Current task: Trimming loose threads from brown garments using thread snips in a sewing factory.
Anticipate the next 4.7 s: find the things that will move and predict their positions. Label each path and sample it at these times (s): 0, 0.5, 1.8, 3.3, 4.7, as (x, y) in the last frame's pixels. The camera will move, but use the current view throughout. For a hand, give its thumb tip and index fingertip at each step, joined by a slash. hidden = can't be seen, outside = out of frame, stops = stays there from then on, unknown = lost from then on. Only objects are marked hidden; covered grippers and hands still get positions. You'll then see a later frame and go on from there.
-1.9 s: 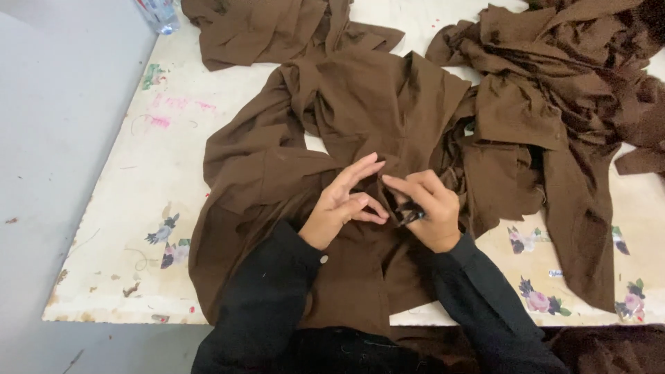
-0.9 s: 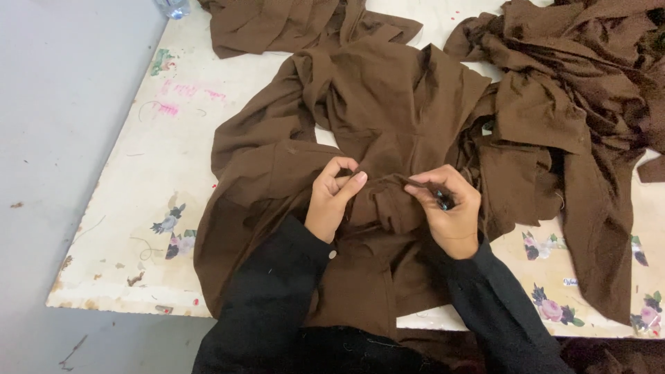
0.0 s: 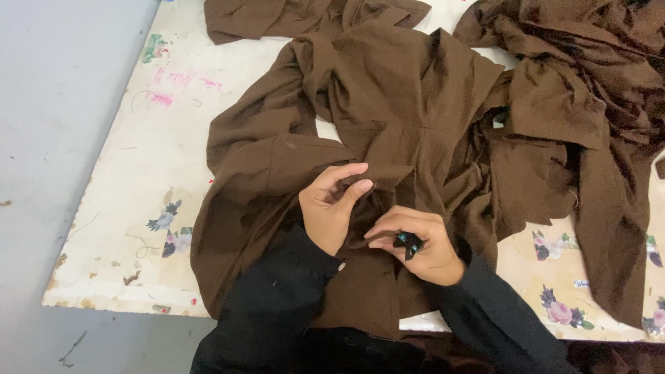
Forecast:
thread snips with teal handle: (408, 244) (437, 205) (478, 203) (502, 209) (440, 169)
brown button-up shirt: (348, 171) (347, 172) (350, 179) (345, 176) (317, 194)
left hand: (373, 180)/(369, 166) (402, 215)/(384, 189) (412, 236)/(400, 215) (350, 239)/(367, 249) (25, 140)/(32, 132)
right hand: (366, 240)/(364, 238) (405, 194)/(411, 195) (448, 195)/(444, 206) (477, 188)/(458, 191) (442, 180)/(437, 156)

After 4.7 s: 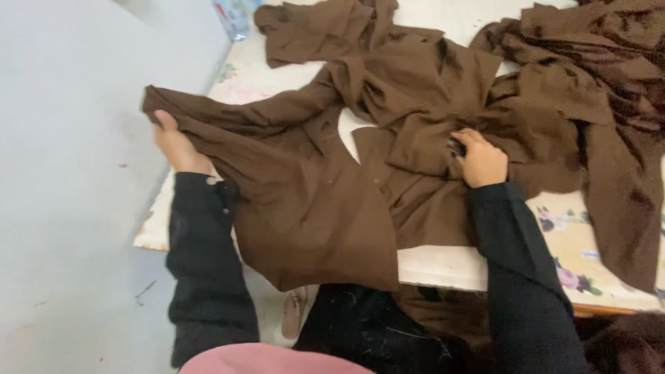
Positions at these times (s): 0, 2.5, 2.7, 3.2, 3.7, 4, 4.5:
thread snips with teal handle: (457, 148) (650, 165) (518, 173) (489, 201) (423, 313) (417, 321) (400, 310)
brown button-up shirt: (348, 161) (430, 120) (409, 133) (401, 142) (387, 184) (388, 190) (385, 191)
left hand: (155, 104)/(156, 104) (315, 16)/(310, 13) (363, 155)/(356, 109) (350, 193)/(355, 202) (357, 297)/(368, 285) (368, 317)/(372, 293) (367, 314)/(366, 304)
right hand: (460, 157)/(454, 135) (631, 128)/(620, 133) (499, 167)/(504, 161) (484, 188)/(470, 169) (393, 292)/(388, 282) (381, 303)/(380, 282) (364, 307)/(360, 296)

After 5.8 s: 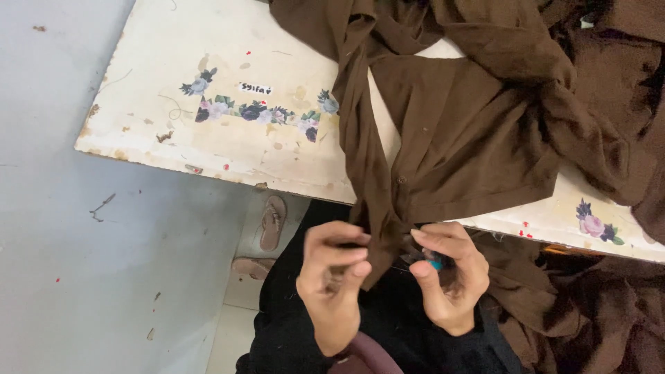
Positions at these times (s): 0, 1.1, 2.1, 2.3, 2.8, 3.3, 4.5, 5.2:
thread snips with teal handle: (427, 260) (429, 263) (466, 217) (492, 193) (536, 192) (529, 166) outside outside
brown button-up shirt: (452, 109) (461, 100) outside outside outside outside outside outside
left hand: (364, 258)/(363, 256) (360, 259)/(371, 251) (429, 221)/(425, 225) (409, 218)/(402, 204) (405, 140)/(388, 119) (450, 56)/(419, 11) outside outside
right hand: (414, 265)/(418, 238) (416, 270)/(424, 233) (438, 207)/(455, 183) (460, 187)/(481, 163) (489, 168)/(490, 153) (460, 123)/(473, 93) outside outside

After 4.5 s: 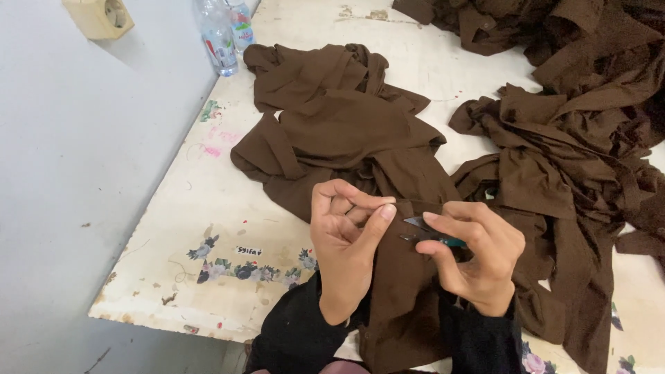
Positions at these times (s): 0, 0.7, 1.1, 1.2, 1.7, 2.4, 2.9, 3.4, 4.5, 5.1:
thread snips with teal handle: (431, 234) (487, 198) (431, 228) (428, 231) (477, 217) (466, 212) (494, 181) (496, 210) (523, 254) (441, 213)
brown button-up shirt: (379, 192) (386, 196) (388, 193) (387, 192) (383, 192) (384, 193) (386, 193) (386, 195) (393, 195) (395, 193)
left hand: (388, 207)/(359, 199) (411, 218)/(409, 206) (389, 194)/(412, 188) (385, 196)/(407, 188) (374, 193)/(395, 181) (376, 199)/(391, 196) (391, 213)/(403, 170) (410, 227)/(401, 205) (410, 213)/(416, 208) (402, 209)/(413, 201)
right hand: (419, 241)/(432, 219) (456, 168)/(467, 180) (406, 199)/(412, 195) (418, 196)/(413, 202) (448, 208)/(446, 199) (438, 217)/(446, 186) (469, 158)/(477, 148) (456, 189)/(450, 195) (483, 236)/(473, 251) (429, 212)/(440, 197)

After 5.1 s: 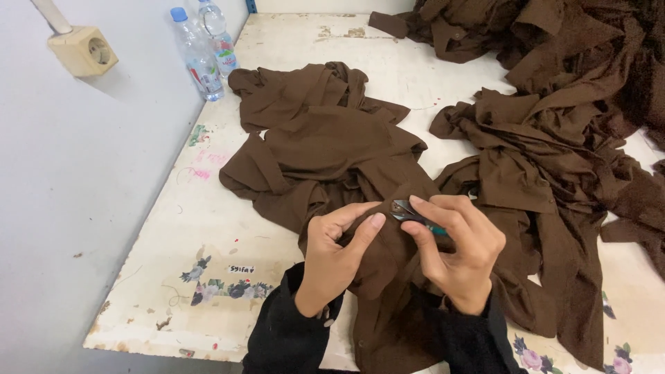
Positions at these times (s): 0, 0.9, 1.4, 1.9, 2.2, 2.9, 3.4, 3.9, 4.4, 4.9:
thread snips with teal handle: (418, 218) (435, 230) (431, 224) (439, 215) (425, 218) (454, 213) (437, 236) (450, 218) (417, 265) (461, 192)
brown button-up shirt: (374, 203) (372, 203) (372, 203) (387, 199) (395, 205) (368, 198) (356, 198) (336, 214) (327, 192) (343, 181)
left hand: (381, 216)/(391, 208) (389, 222)/(394, 208) (386, 218)/(396, 210) (396, 220)/(395, 219) (393, 215)/(389, 220) (399, 221)/(405, 221) (388, 214)/(388, 212) (372, 207)/(370, 206) (358, 210)/(342, 178) (379, 210)/(378, 207)
right hand: (407, 218)/(416, 203) (403, 216)/(417, 201) (406, 203)/(404, 210) (402, 203)/(399, 203) (409, 204)/(401, 202) (415, 199)/(410, 203) (386, 210)/(398, 195) (410, 202)/(415, 202) (381, 231)/(389, 225) (442, 175)/(440, 192)

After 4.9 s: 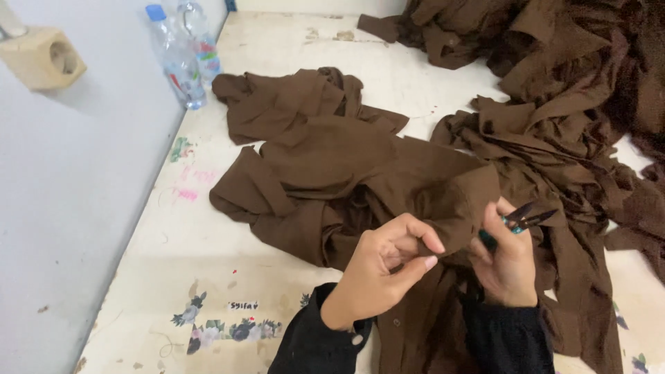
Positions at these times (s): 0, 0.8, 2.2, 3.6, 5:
thread snips with teal handle: (514, 223) (558, 262) (574, 269) (500, 253) (505, 209)
brown button-up shirt: (379, 213) (406, 234) (421, 234) (411, 241) (393, 231)
left hand: (436, 255)/(438, 252) (419, 222)/(417, 204) (420, 243)/(400, 208) (380, 221)/(373, 265) (377, 211)/(365, 215)
right hand: (492, 204)/(486, 220) (519, 245)/(498, 256) (526, 241)/(525, 234) (457, 253)/(444, 258) (476, 203)/(461, 198)

